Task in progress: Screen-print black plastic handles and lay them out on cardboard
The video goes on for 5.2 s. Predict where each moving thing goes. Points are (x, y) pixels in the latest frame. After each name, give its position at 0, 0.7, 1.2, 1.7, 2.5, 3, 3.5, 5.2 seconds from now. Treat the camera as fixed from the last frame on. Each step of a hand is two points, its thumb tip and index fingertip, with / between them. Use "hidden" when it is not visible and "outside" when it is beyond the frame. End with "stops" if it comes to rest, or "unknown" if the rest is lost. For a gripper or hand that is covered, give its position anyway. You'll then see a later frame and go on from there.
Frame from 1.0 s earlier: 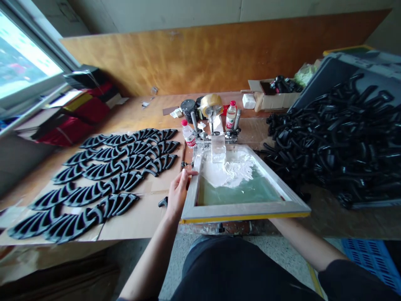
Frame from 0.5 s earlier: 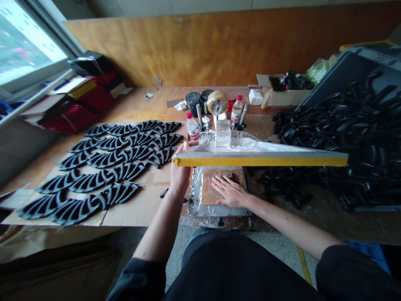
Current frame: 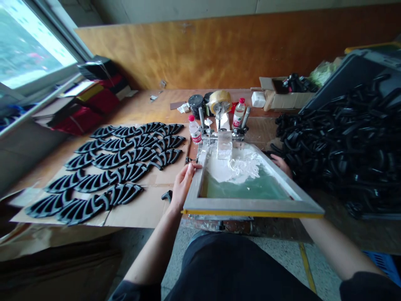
aluminium screen-printing frame: (241, 178) (231, 185) (232, 185) (246, 153) (246, 144) (246, 144) (239, 180) (249, 146)
small ink squeegee: (224, 145) (228, 194) (228, 190) (224, 132) stops
black plastic handle: hidden hidden hidden (229, 184) (196, 193) (166, 201) stops
black plastic handle: hidden hidden hidden hidden (274, 178) (228, 187) hidden (228, 183)
left hand: (194, 167)/(201, 169) (206, 188)/(203, 182) (206, 187)/(203, 182) (192, 146)/(198, 143) unknown
right hand: (266, 162)/(263, 157) (234, 189)/(230, 193) (228, 189)/(222, 188) (253, 160)/(252, 161) (278, 179)/(269, 176) (224, 185)/(226, 184) (262, 160)/(258, 159) (236, 176)/(242, 176)

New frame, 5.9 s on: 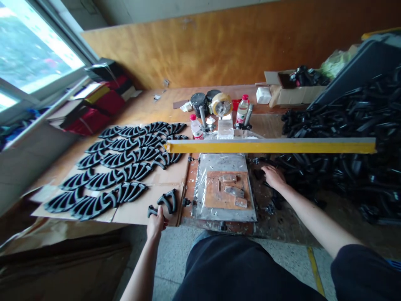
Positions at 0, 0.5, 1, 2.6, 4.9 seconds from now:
aluminium screen-printing frame: (251, 145) (251, 145) (240, 183) (248, 167) (251, 162)
black plastic handle: (155, 212) (162, 206) stops
black plastic handle: (261, 173) (228, 185) hidden hidden (155, 214)
left hand: (164, 204)/(167, 214) (173, 177)/(175, 185) (193, 176)/(202, 174) (185, 158)/(199, 158) (182, 159)/(198, 157)
right hand: (269, 172)/(262, 170) (235, 187)/(224, 184) (262, 162)/(254, 161) (265, 139)/(262, 138) (227, 206)/(222, 198)

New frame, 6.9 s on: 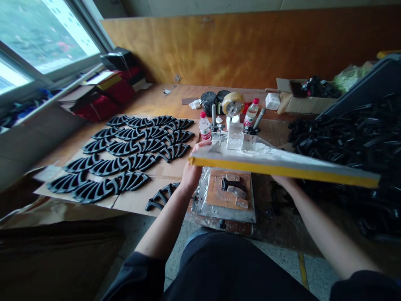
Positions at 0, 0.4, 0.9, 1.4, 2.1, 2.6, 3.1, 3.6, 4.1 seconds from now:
aluminium screen-printing frame: (257, 157) (256, 142) stops
black plastic handle: (175, 186) (175, 186) (173, 190) (175, 183) (183, 176) (178, 168) stops
black plastic handle: (169, 191) (169, 191) (167, 194) (170, 184) (178, 175) (173, 167) stops
black plastic handle: (163, 196) (163, 196) (163, 196) (163, 187) (172, 174) (168, 166) (166, 169) stops
black plastic handle: (155, 204) (155, 204) (155, 204) (156, 189) (165, 174) (163, 167) (161, 171) stops
black plastic handle: (234, 185) (218, 183) (146, 217) (146, 194) (156, 178) (154, 173) stops
black plastic handle: hidden hidden hidden hidden hidden hidden hidden (272, 197) (269, 188)
left hand: (199, 142)/(209, 140) (220, 188)/(226, 191) (153, 210)/(159, 218) (155, 193)/(154, 199) (180, 186)/(176, 178) (176, 174)/(169, 169) unknown
right hand: (262, 161)/(262, 163) (226, 184)/(228, 187) (174, 200)/(176, 197) (174, 195)/(176, 192) (196, 182)/(195, 180) (282, 198)/(280, 194) (298, 196)/(310, 197) (288, 202)/(279, 192) (270, 189)/(261, 183)

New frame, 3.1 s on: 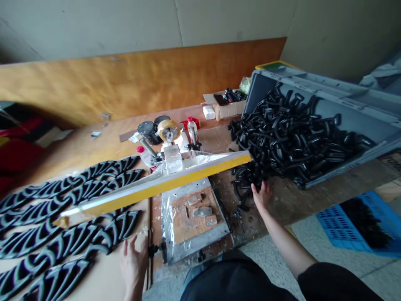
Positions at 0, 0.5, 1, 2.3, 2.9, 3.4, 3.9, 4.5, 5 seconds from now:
aluminium screen-printing frame: (172, 180) (172, 180) (172, 180) (197, 211) (183, 187) (194, 212) (197, 208) (198, 209) (186, 166)
small ink squeegee: (173, 158) (173, 158) (173, 158) (173, 158) (173, 158) (173, 158) (185, 218) (176, 200) (162, 160)
black plastic handle: hidden (236, 196) (229, 191) hidden (195, 200) hidden hidden hidden (196, 207)
right hand: (254, 185)/(262, 181) (248, 194)/(239, 189) (230, 191)/(222, 190) (203, 177)/(199, 169) (188, 233)/(184, 217) (209, 173)/(207, 165) (197, 208)/(193, 213) (186, 202)/(179, 196) (209, 179)/(212, 178)

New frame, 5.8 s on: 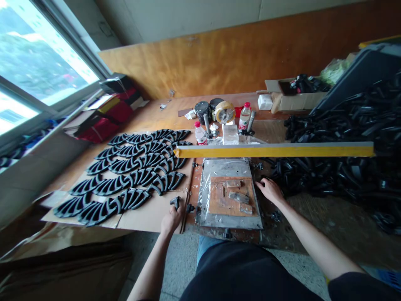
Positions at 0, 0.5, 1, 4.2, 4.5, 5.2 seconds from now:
aluminium screen-printing frame: (254, 150) (254, 150) (243, 192) (250, 146) (244, 191) (239, 190)
small ink squeegee: (230, 135) (230, 135) (230, 135) (230, 135) (230, 135) (234, 201)
black plastic handle: (261, 184) (230, 190) hidden hidden (169, 213) (169, 213)
right hand: (259, 182)/(262, 184) (236, 191)/(227, 187) unknown

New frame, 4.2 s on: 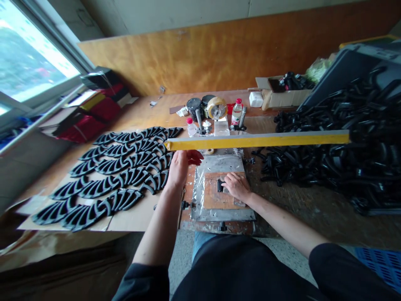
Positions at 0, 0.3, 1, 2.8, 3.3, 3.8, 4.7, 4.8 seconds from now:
aluminium screen-printing frame: (241, 140) (237, 184) (232, 184) (248, 140) (248, 140) (238, 186) (233, 185) (233, 186)
small ink squeegee: (221, 129) (221, 129) (228, 194) (223, 130) (223, 130) (223, 130) (224, 188) (224, 194)
black plastic handle: (224, 185) hidden hidden (142, 216) (148, 215) (154, 214) stops
black plastic handle: hidden hidden hidden (267, 177) (224, 185) hidden hidden hidden
left hand: (183, 144)/(198, 153) (192, 177)/(200, 175) (205, 190)/(202, 184) (157, 208)/(160, 213) (172, 174)/(173, 175) (195, 180)/(200, 176) (204, 192)/(203, 187) (205, 192)/(203, 187)
right hand: (222, 186)/(225, 184) (260, 161)/(253, 163) (231, 194)/(231, 198) (270, 182)/(262, 179) (234, 185)/(223, 182) (264, 157)/(259, 156) (230, 189)/(226, 192) (230, 193)/(225, 196)

